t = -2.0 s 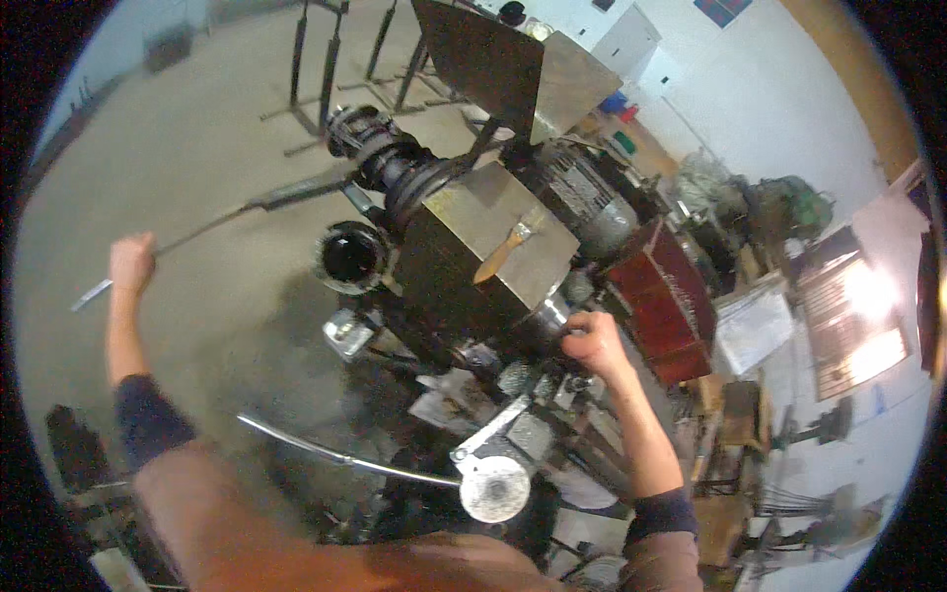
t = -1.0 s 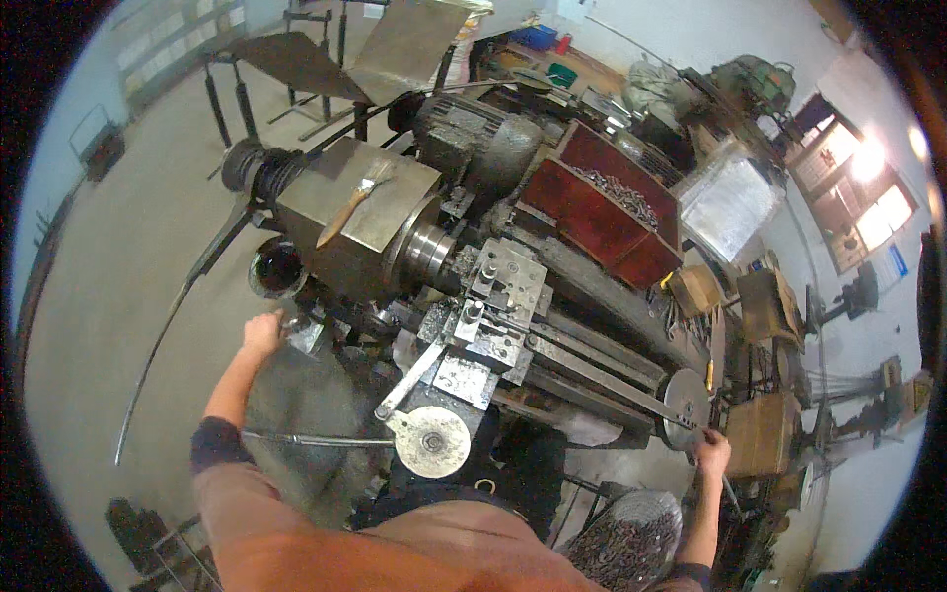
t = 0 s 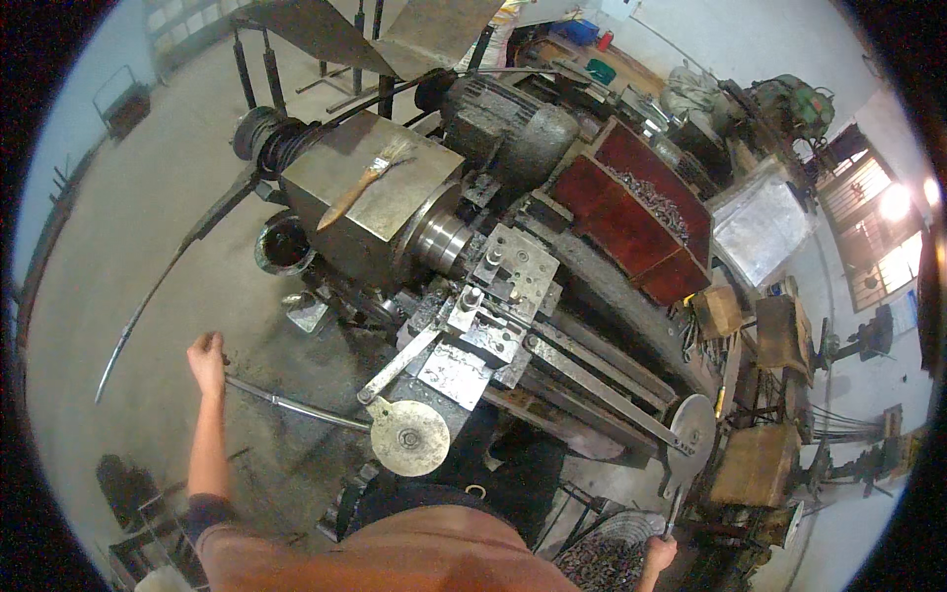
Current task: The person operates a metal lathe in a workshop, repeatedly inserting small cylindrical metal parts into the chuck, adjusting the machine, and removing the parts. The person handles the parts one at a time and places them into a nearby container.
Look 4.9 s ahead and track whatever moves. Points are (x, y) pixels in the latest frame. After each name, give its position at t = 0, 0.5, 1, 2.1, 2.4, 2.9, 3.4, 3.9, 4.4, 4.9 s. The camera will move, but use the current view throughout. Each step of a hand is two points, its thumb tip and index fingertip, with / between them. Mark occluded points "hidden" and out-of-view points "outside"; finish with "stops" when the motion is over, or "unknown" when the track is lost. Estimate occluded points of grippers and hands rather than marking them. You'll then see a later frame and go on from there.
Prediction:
long curved steel clamping lever: (178, 259) (178, 259) (178, 259) (178, 259) (178, 259) (178, 259) (194, 305) (202, 271) stops
chrome feed lever with pale disc: (300, 407) (296, 401) (331, 351) (319, 337) stops
steel feed lever with grey disc: (675, 511) (689, 502) (684, 503) (718, 502) stops
small cylindrical metal part: (471, 253) (471, 253) (471, 253) (471, 253) (471, 253) (471, 253) (455, 245) (686, 285) (691, 489) (689, 494)
left hand: (216, 334)/(216, 333) (215, 345)/(209, 337) (287, 259)/(285, 249) (259, 281)/(258, 278) (312, 298)/(302, 298) (268, 290)/(262, 281) (179, 361)/(177, 377) (207, 203)/(207, 202) (244, 142)/(243, 135) (249, 149)/(248, 145)
right hand: (656, 540)/(660, 538) (682, 523)/(690, 529) (678, 527)/(681, 534) (675, 504)/(697, 497) (651, 501)/(656, 496) (619, 353)/(618, 323) (462, 264)/(467, 250) (676, 296)/(683, 270) (684, 487)/(687, 480) (676, 497)/(683, 482)

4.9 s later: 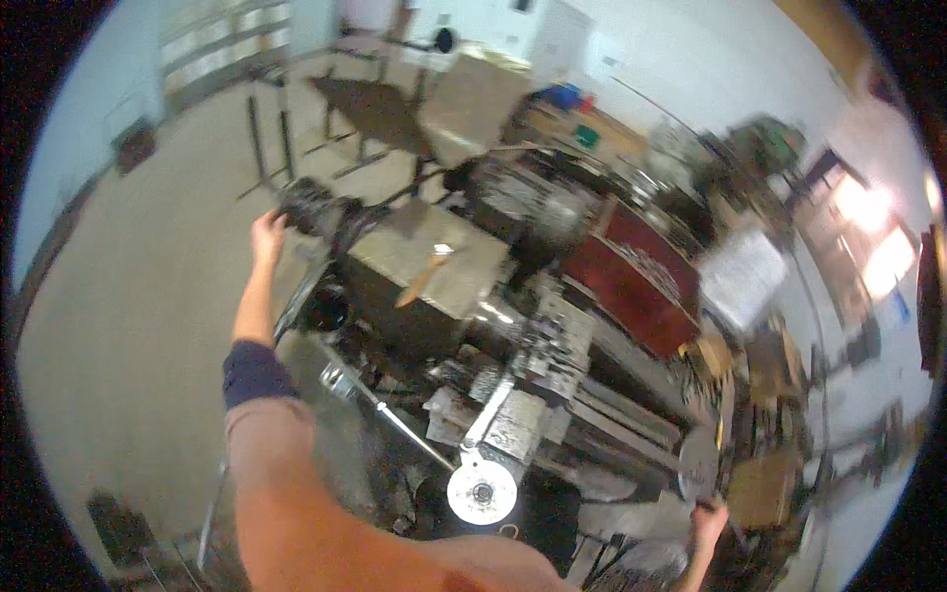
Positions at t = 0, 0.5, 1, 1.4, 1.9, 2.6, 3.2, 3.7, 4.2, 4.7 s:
long curved steel clamping lever: (281, 326) (281, 326) (281, 326) (281, 326) (281, 326) (274, 341) (254, 359) (205, 309) (208, 316) (208, 316)
small cylindrical metal part: (707, 508) (684, 568) hidden hidden hidden hidden hidden hidden hidden hidden
small cylindrical metal part: hidden hidden (652, 566) (660, 537) (622, 463) (512, 325) (502, 320) (524, 329) (511, 327) (511, 327)
left hand: (282, 217)/(279, 212) (220, 239)/(222, 239) (255, 231)/(258, 229) (393, 314)/(390, 288) (621, 471)/(601, 470) (271, 362)/(262, 338) (218, 469)/(213, 467) (137, 351)/(137, 351) (295, 367)/(289, 362) (308, 375)/(303, 370)
right hand: (696, 512)/(700, 499) (679, 567)/(681, 566) (636, 569)/(643, 569) (649, 549)/(661, 533) (612, 510)/(617, 476) (525, 341)/(520, 329) (513, 335)/(507, 321) (529, 340)/(532, 332) (544, 353)/(534, 329) (706, 484)/(715, 479)

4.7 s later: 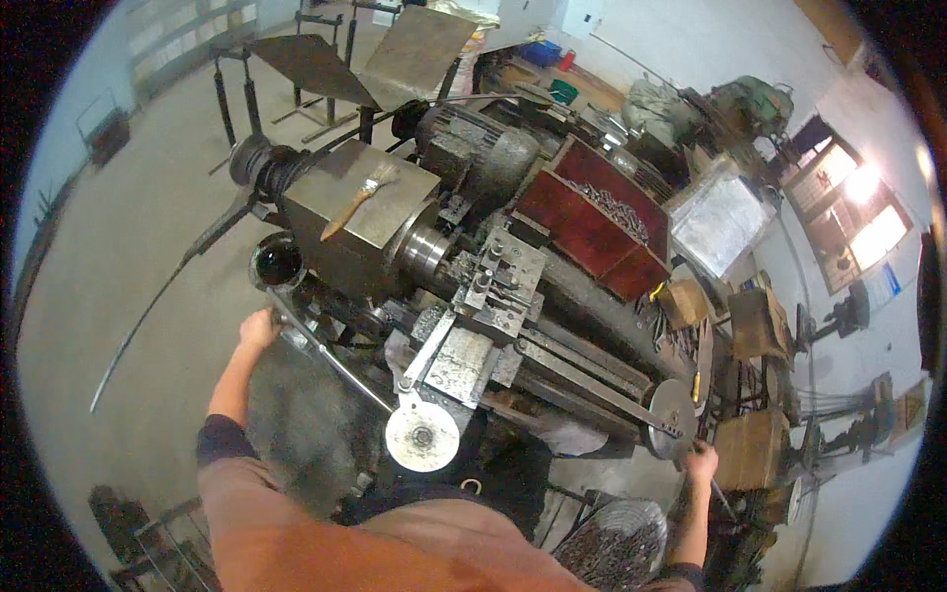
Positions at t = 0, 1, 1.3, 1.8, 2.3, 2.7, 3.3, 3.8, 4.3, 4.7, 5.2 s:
long curved steel clamping lever: (178, 271) (178, 271) (178, 271) (178, 271) (178, 271) (178, 271) (178, 271) (178, 271) (193, 249) (229, 288) (200, 339)
chrome feed lever with pale disc: (326, 354) (344, 362) (344, 361) (315, 377) (310, 416) (307, 411) (308, 419) stops
steel feed lever with grey disc: (713, 482) (671, 500) (669, 500) (691, 490) (671, 503) (679, 496) (708, 494) stops
lathe tool slide block: (502, 281) (507, 283) (506, 279) (500, 290) (500, 297) (496, 293) (494, 304) (494, 304) (494, 304) (494, 304) hidden
small cylindrical metal part: (451, 263) (451, 263) (451, 263) (451, 263) (451, 263) (451, 263) (451, 263) (451, 263) (451, 263) (455, 255) (480, 295)
left hand: (277, 326)/(272, 320) (300, 288)/(293, 287) (297, 284)/(295, 283) (246, 321)/(250, 325) (225, 383)/(217, 376) (225, 380)/(217, 375) (248, 337)/(235, 324) (307, 327)/(299, 320) (192, 245)/(188, 234) (209, 367)/(195, 382) (468, 277)/(486, 293)
right hand: (684, 450)/(695, 445) (663, 529)/(667, 532) (659, 528)/(663, 532) (691, 502)/(695, 506) (659, 531)/(663, 539) (672, 523)/(678, 530) (670, 496)/(695, 491) (658, 494)/(664, 487) (514, 284)/(506, 257) (455, 263)/(462, 254) (485, 349)/(476, 309)

